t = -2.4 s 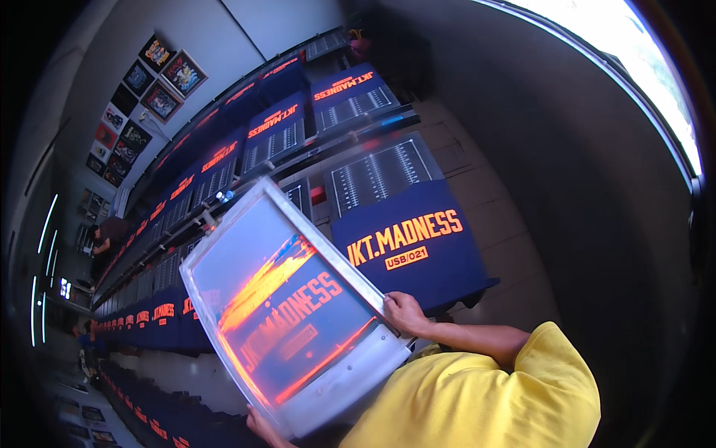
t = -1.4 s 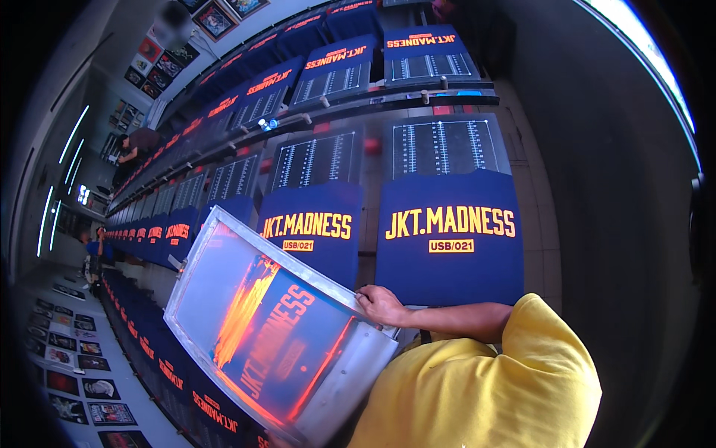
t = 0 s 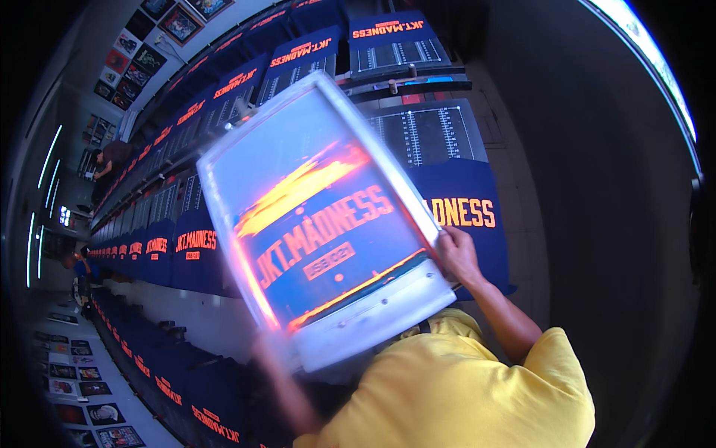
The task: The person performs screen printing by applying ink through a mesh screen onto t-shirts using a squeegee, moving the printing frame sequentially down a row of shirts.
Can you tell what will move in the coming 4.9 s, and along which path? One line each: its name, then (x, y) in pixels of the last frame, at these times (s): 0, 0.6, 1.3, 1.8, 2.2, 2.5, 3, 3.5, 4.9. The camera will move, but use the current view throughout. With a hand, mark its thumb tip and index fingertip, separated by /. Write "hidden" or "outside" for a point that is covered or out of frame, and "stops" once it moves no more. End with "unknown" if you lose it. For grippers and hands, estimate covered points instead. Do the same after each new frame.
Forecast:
aluminum screen printing frame: (317, 218) (425, 201) (426, 201) (427, 201) (426, 201) (426, 200) (425, 202) (423, 208) (427, 201)
metal-handled squeegee: (373, 314) (436, 300) (437, 296) (437, 298) (438, 299) (438, 299) (438, 298) (435, 293) (425, 177)
left hand: (257, 330)/(269, 326) (332, 266)/(336, 272) (338, 266)/(338, 269) (339, 268)/(340, 270) (339, 267)/(340, 269) (339, 268)/(339, 271) (337, 268)/(336, 272) (408, 332)/(410, 331) (418, 319)/(424, 324)
right hand: (442, 233)/(439, 232) (526, 262)/(525, 260) (524, 258)/(522, 256) (523, 256)/(521, 256) (524, 255)/(520, 257) (524, 256)/(521, 257) (518, 257)/(522, 250) (463, 304)/(452, 287) (441, 181)/(441, 169)

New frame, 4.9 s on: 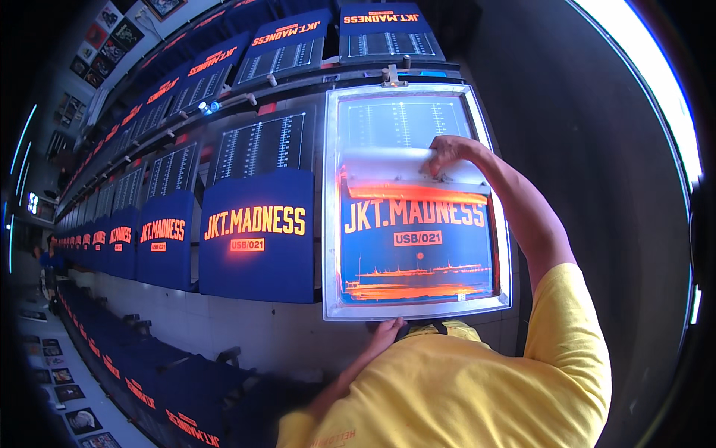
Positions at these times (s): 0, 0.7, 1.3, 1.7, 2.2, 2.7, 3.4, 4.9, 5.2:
metal-handled squeegee: (414, 171) (422, 274) (423, 277) (422, 281) (419, 278) (417, 278) (417, 279) (410, 176) (415, 166)
left hand: (401, 316)/(406, 322) (400, 313)/(408, 320) (398, 311)/(408, 319) (392, 326)/(387, 315) (358, 289)/(363, 275) (354, 284)/(361, 272) (352, 291)/(361, 275) (342, 179)/(351, 172) (342, 172)/(350, 163)
right hand: (433, 177)/(430, 165) (447, 286)/(443, 276) (450, 285)/(445, 277) (450, 289)/(444, 278) (486, 282)/(482, 272) (483, 283)/(482, 276) (484, 293)/(486, 274) (482, 174)/(477, 173) (487, 166)/(484, 163)

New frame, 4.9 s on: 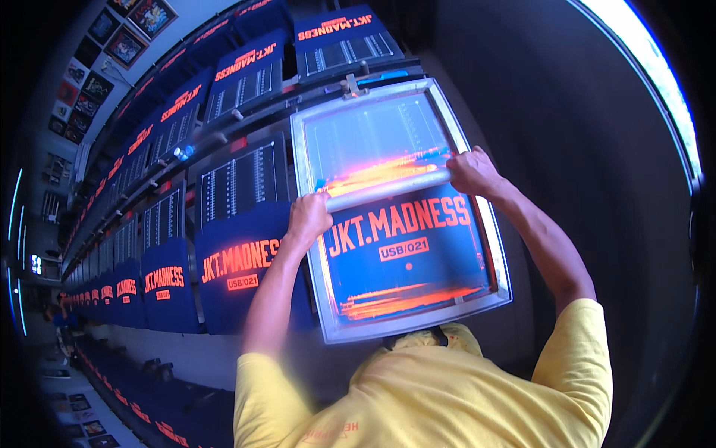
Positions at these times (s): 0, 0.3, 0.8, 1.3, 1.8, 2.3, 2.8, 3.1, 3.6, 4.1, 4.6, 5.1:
aluminum screen printing frame: (396, 202) (396, 202) (396, 202) (396, 202) (394, 206) (395, 205) (372, 206) (271, 256) (232, 343) (235, 353) (235, 350) (232, 363)
metal-handled squeegee: (388, 189) (390, 179) (410, 272) (413, 309) (414, 310) (415, 310) (400, 325) (323, 363) (310, 405) stops
left hand: (319, 208)/(327, 198) (315, 202)/(323, 191) (334, 294)/(342, 279) (350, 338)/(357, 317) (319, 306)/(310, 297) (315, 300)/(315, 298) (285, 314)/(295, 311) (224, 368)/(238, 362) (249, 435)/(244, 435) (255, 438)/(248, 440) (242, 446)/(251, 436) outside
right hand: (460, 174)/(455, 174) (463, 166)/(459, 163) (491, 263)/(486, 258) (473, 316)/(475, 294) (501, 260)/(505, 251) (501, 247)/(497, 253) (492, 254)/(487, 259) (398, 280)/(394, 280) (318, 330)/(319, 325) (315, 338)/(316, 332) (318, 332)/(319, 327) (310, 323)/(309, 321)

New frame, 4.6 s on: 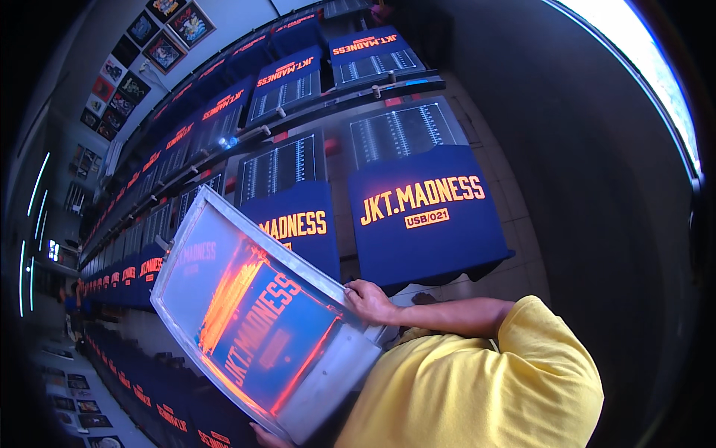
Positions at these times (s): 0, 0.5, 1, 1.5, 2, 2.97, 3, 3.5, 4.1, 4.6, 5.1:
aluminum screen printing frame: (260, 316) (257, 321) (260, 334) (259, 364) (270, 372) (319, 381) (318, 380) (322, 372) (317, 375) stops
metal-handled squeegee: (330, 383) (329, 382) (350, 387) (355, 376) (355, 345) (338, 300) (335, 298) (333, 296) (333, 303) (338, 309) (341, 310)
left hand: (248, 423)/(259, 415) (264, 428)/(263, 428) outside outside (388, 430)/(388, 419) (410, 336)/(416, 337) (410, 334)/(416, 335) (408, 322)/(414, 324) (404, 320)/(411, 323) (413, 321)/(417, 324) (412, 320)/(413, 323)
right hand: (346, 291)/(346, 290) (339, 281)/(337, 283) (329, 284)/(328, 286) (306, 300)/(307, 304) (284, 302)/(287, 306) (256, 307)/(263, 309) (255, 309)/(262, 311) (250, 314)/(258, 314) (260, 326)/(266, 329) (266, 332)/(271, 336) (267, 334)/(271, 337)

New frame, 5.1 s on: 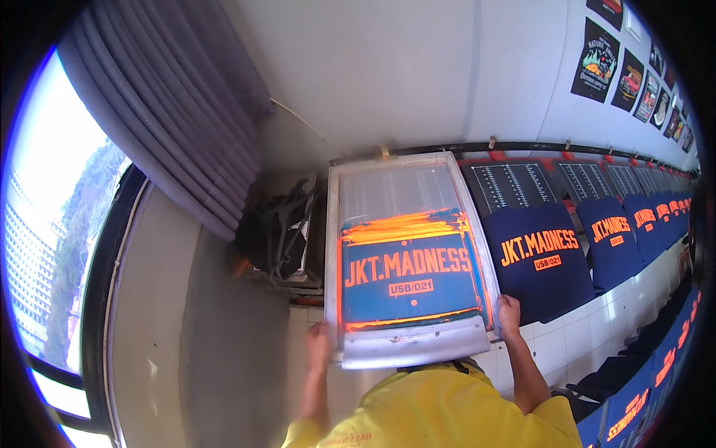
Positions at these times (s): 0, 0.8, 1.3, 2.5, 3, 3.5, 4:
metal-handled squeegee: (415, 343) (416, 346) (412, 347) (415, 344) (415, 303) (405, 248) (407, 244)
left hand: (326, 321)/(331, 322) (322, 324)/(324, 326) (318, 323)/(320, 328) (375, 378)/(382, 382) (407, 358)/(419, 367) (406, 361)/(411, 376) (406, 361)/(410, 375)
right hand: (503, 297)/(501, 297) (499, 297)/(496, 299) (492, 299)/(488, 299) (447, 353)/(435, 335) (443, 312)/(440, 296) (428, 254)/(423, 243) (430, 252)/(425, 241)

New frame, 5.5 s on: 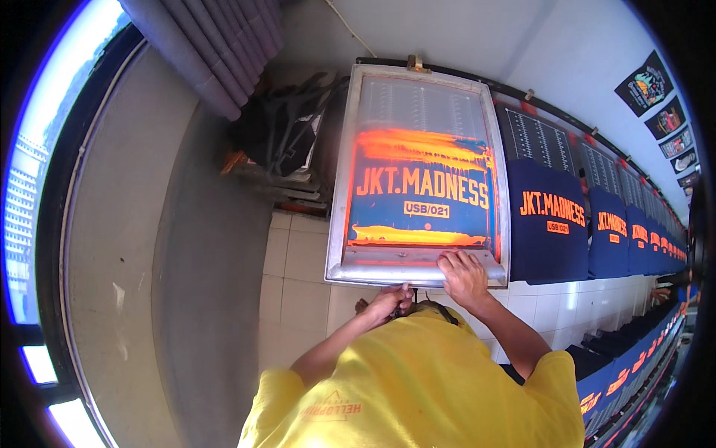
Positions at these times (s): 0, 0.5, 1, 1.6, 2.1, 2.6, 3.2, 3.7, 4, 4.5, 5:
metal-handled squeegee: (420, 264) (418, 254) (414, 253) (416, 255) (415, 229) (418, 161) (434, 252) (434, 244) (432, 187) (433, 153) (438, 184)
left hand: (410, 286)/(408, 295) (410, 290)/(408, 293) (354, 267)/(359, 242) (347, 263)/(356, 246) (347, 228)/(358, 215) (353, 153)/(364, 146) (360, 252)/(373, 240) (362, 247)/(375, 232) (366, 190)/(378, 176) (366, 152)/(375, 146) (359, 185)/(371, 172)
right hand: (447, 272)/(445, 263) (445, 269)/(443, 253) (447, 259)/(442, 248) (478, 269)/(476, 255) (476, 246)/(475, 236) (474, 176)/(473, 168) (494, 264)/(492, 255) (489, 254)/(490, 241) (489, 199)/(489, 191) (488, 166)/(486, 158) (502, 197)/(502, 190)

